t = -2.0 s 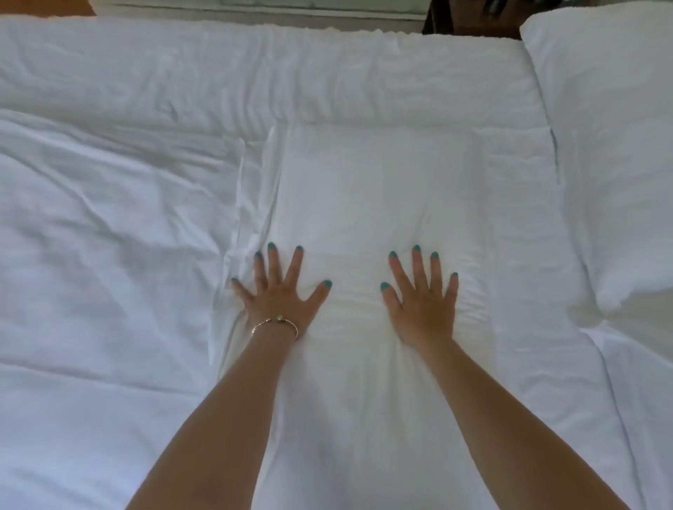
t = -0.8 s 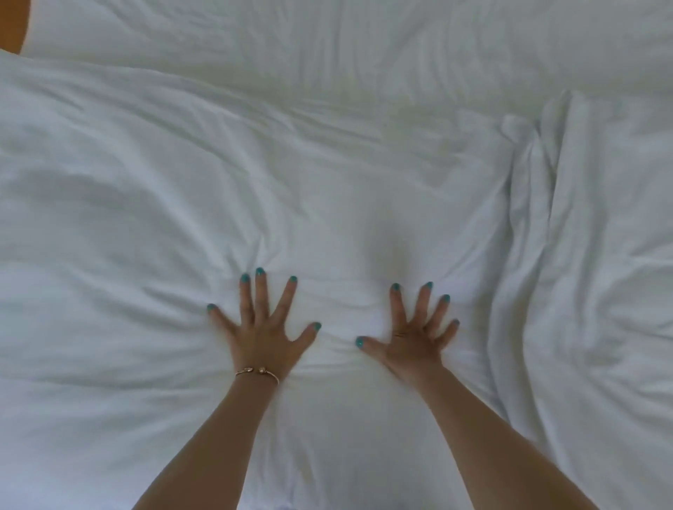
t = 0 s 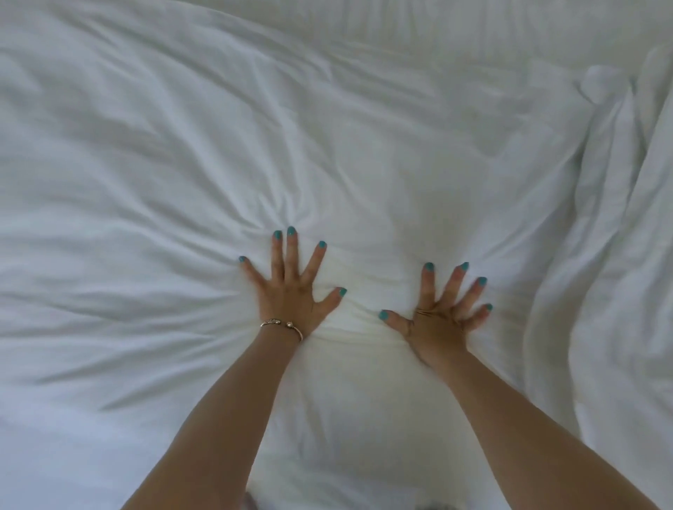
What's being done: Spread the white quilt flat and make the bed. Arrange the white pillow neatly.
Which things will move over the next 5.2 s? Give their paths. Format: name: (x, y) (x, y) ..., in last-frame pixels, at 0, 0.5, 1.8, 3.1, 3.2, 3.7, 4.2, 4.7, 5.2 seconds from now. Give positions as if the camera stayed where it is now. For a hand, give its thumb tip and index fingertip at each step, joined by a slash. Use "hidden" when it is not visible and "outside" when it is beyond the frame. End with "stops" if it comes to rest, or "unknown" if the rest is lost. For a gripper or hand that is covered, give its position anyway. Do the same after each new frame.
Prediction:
white quilt: (410, 279) (410, 279) (238, 182) (402, 236) (401, 240) (426, 264) (418, 262) (422, 263) (422, 255)
left hand: (339, 286)/(315, 238) (300, 293)/(302, 244) outside (170, 412)/(224, 388) (107, 377)/(118, 344) (303, 197)/(291, 160) (435, 203)/(417, 79) (493, 141)/(457, 58) (546, 186)/(555, 103)
right hand: (375, 314)/(425, 261) (377, 301)/(437, 268) (26, 264)/(27, 227) (132, 262)/(115, 142) (176, 267)/(181, 166) (354, 459)/(346, 406) (346, 406)/(382, 322) (436, 471)/(476, 417) (391, 456)/(409, 417)

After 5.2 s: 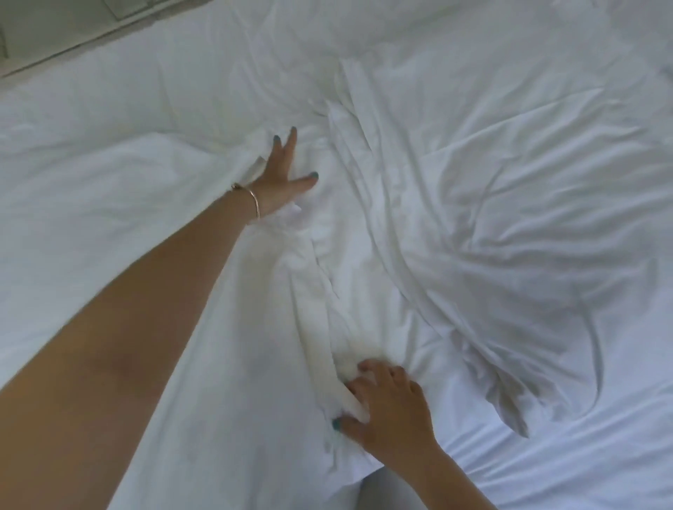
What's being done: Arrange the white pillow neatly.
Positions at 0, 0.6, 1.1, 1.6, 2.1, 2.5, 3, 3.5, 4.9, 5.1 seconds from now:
white quilt: (326, 268) (329, 273) (338, 270) (326, 274) (328, 266) (313, 246) (331, 275) (332, 281) (333, 264) (333, 264)
left hand: (314, 179)/(288, 134) (311, 347)/(288, 308) (328, 341)/(306, 299) (279, 181)/(270, 157) (275, 146)/(270, 145) (220, 2)/outside (304, 226)/(270, 196) (241, 300)/(211, 270) (359, 357)/(343, 321) (485, 235)/(395, 211)
right hand: (327, 419)/(337, 384) (421, 457)/(425, 464) (437, 460)/(446, 444) (313, 335)/(309, 302) (323, 314)/(312, 301) (318, 288)/(330, 237) (324, 410)/(320, 361) (318, 401)/(308, 357) (414, 320)/(427, 264) (524, 255)/(547, 195)

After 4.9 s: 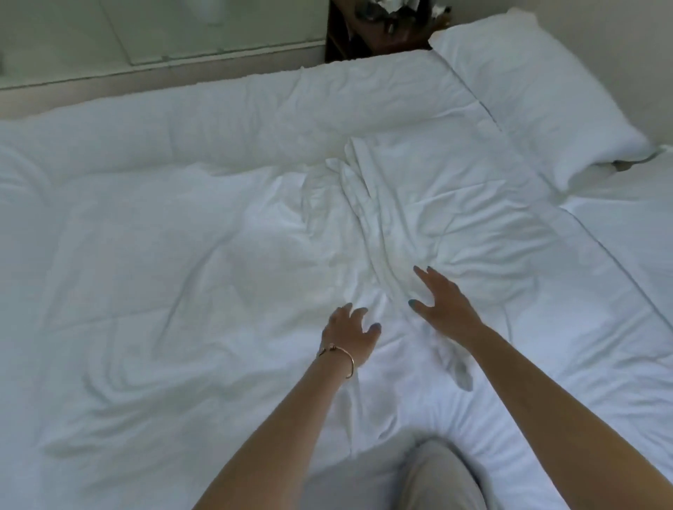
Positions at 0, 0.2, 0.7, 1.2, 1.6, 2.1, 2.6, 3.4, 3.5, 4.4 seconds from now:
white quilt: (316, 284) (316, 284) (317, 306) (315, 309) (330, 306) (342, 292) (312, 282) (284, 298) (286, 297) (274, 297)
left hand: (376, 322)/(360, 304) (450, 252)/(393, 235) (430, 243)/(402, 217) (389, 257)/(364, 242) (476, 270)/(450, 245) (478, 259)/(447, 236) (215, 300)/(177, 267) (101, 401)/outside (96, 402)/(27, 390) (97, 419)/(58, 401)
right hand: (410, 301)/(416, 267) (471, 268)/(482, 234) (482, 275)/(478, 242) (486, 258)/(483, 229) (494, 234)/(511, 197) (535, 224)/(533, 177) (367, 240)/(343, 113) (46, 368)/outside (55, 379)/outside outside

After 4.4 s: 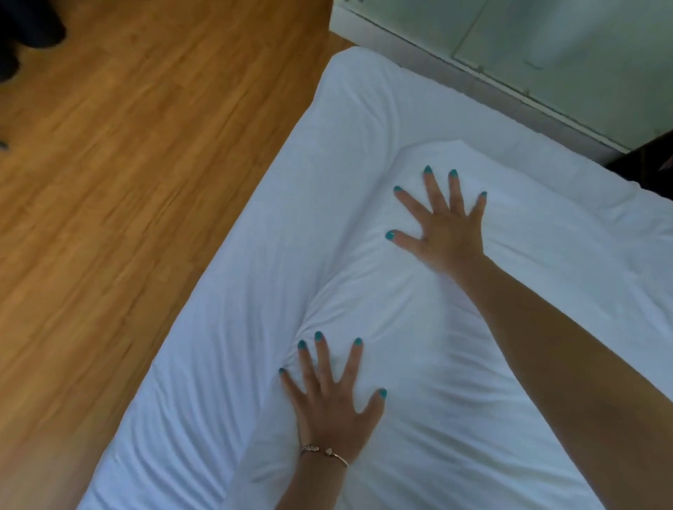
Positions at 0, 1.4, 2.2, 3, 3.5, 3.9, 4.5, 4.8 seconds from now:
white quilt: (452, 352) (440, 332) (447, 358) (488, 444) (462, 417) (463, 393) (458, 381) (573, 485)
left hand: (380, 392)/(354, 343) (370, 360)/(346, 322) (374, 361)/(352, 320) outside/(363, 463) (463, 407)/(444, 344) (424, 343)/(380, 281) (388, 356)/(357, 310) (446, 457)/(431, 415)
right hand: (390, 232)/(401, 188) (365, 271)/(357, 238) (405, 291)/(413, 260) outside (499, 408)/(523, 375) (544, 405)/(589, 388) (535, 421)/(585, 409) outside

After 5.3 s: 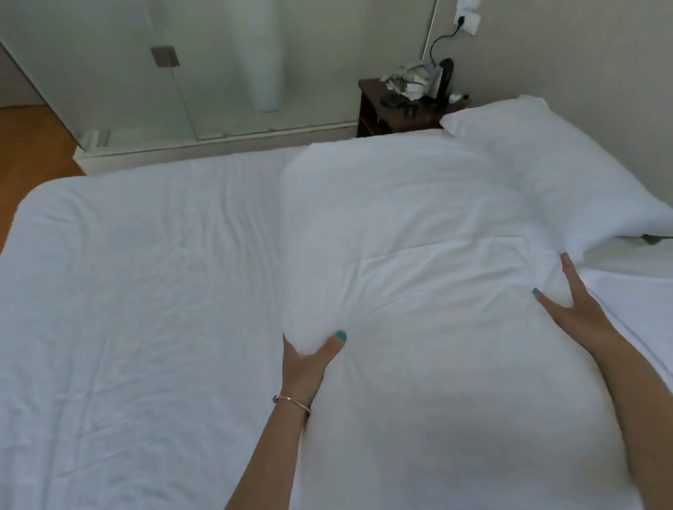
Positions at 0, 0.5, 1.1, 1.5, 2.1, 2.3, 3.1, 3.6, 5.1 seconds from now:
white quilt: (436, 321) (448, 325) (436, 318) (442, 333) (487, 351) (495, 354) (465, 349) (446, 331) (497, 388)
left hand: (348, 339)/(313, 317) (435, 346)/(399, 313) (429, 338)/(397, 307) (435, 336)/(396, 306) (457, 352)/(413, 325) (492, 382)/(437, 347) (451, 396)/(415, 359) (446, 397)/(414, 359) outside
right hand: (528, 281)/(567, 247) (449, 343)/(495, 314) (440, 334)/(492, 311) (450, 342)/(484, 326) (489, 400)/(491, 356) (487, 400)/(495, 352) (472, 412)/(483, 347) (461, 406)/(478, 346) outside

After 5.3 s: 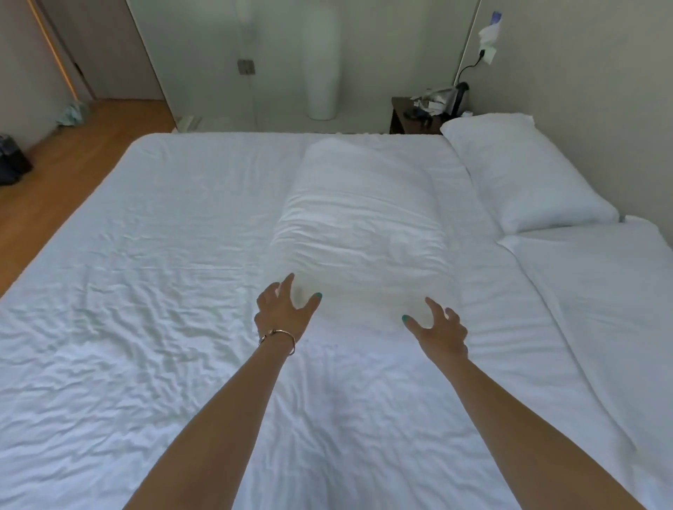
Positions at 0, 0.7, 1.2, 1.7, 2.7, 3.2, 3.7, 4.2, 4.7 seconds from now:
white quilt: (363, 242) (354, 249) (370, 270) (415, 324) (401, 349) stops
white pillow: (608, 315) (608, 315) (608, 315) (608, 315) (608, 315) (586, 361) (595, 365) (624, 278) (398, 232)
left hand: (317, 294)/(290, 273) (296, 301)/(273, 282) (310, 334)/(275, 307) (425, 448)/(363, 395) outside/(650, 349) outside/(627, 330) outside/(642, 306) outside (589, 257)/(405, 86)
right hand: (404, 316)/(427, 299) (411, 317)/(448, 292) (442, 338)/(469, 296) (560, 383)/(571, 319) outside outside outside outside outside

